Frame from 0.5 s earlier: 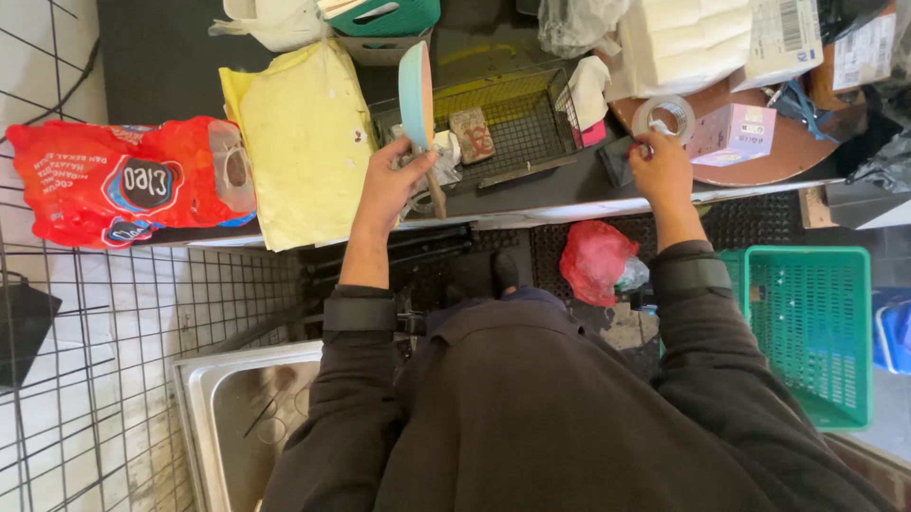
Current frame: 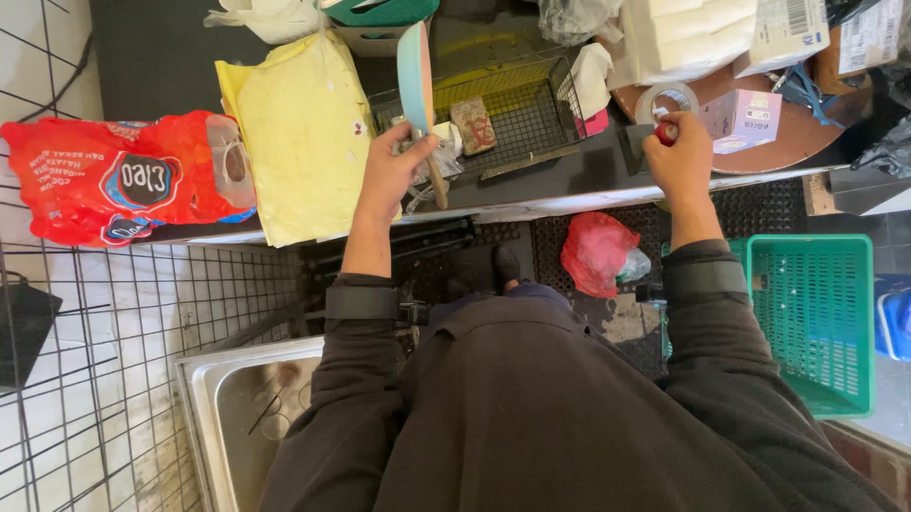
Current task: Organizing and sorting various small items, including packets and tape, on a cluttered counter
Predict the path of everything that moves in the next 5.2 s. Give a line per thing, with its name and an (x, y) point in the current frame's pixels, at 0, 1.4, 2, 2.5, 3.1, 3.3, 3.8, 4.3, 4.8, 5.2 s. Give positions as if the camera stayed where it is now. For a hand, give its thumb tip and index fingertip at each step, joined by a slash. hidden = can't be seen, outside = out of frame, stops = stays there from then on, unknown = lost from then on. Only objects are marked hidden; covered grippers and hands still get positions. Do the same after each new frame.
blue and pink bowl with wooden-handled utensil: (417, 94) (339, 135) (349, 134) (340, 132) (343, 130) (342, 127) (345, 125) (328, 123) stops
black wire basket with packets and sign: (491, 118) (491, 118) (467, 112) (460, 110) (465, 108) (462, 109) (474, 108) (479, 113) (475, 116) (469, 112)
small red-capped bottle: (666, 132) (619, 148) stops
brown packet with red print: (473, 125) (428, 126) (402, 150) stops
left hand: (432, 137)/(425, 124) (360, 167)/(365, 173) (373, 165)/(375, 174) (366, 164)/(368, 172) (369, 161)/(371, 168) (369, 160)/(370, 168) (371, 156)/(373, 164) (357, 153)/(360, 162) (357, 154)/(365, 153) (359, 156)/(369, 151)
right hand: (654, 137)/(664, 120) (454, 119)/(476, 100) (486, 95)/(489, 73) (495, 46)/(494, 47) (503, 54)/(509, 47) (505, 59)/(509, 52) (491, 170)/(497, 151) (515, 163)/(516, 143) stops

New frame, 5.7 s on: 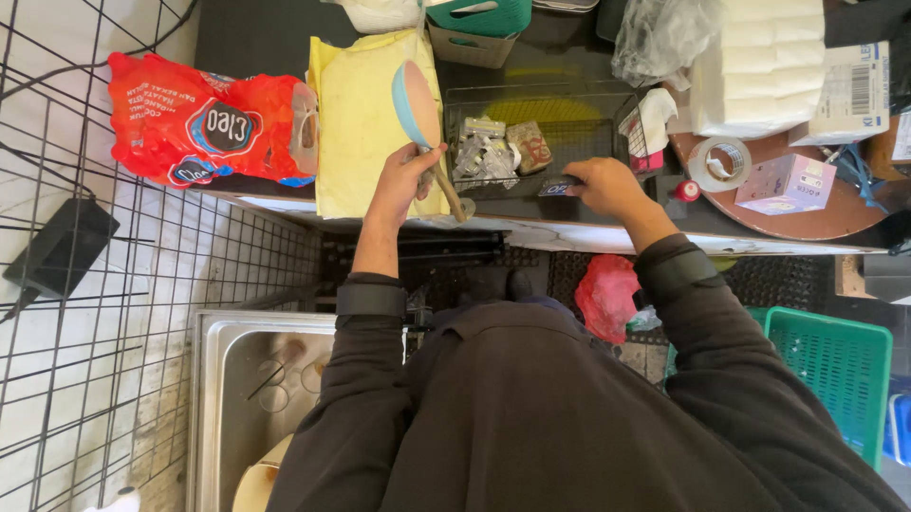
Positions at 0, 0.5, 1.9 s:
right hand: (568, 192)/(568, 176) (554, 204)/(554, 182) (553, 206)/(558, 193)

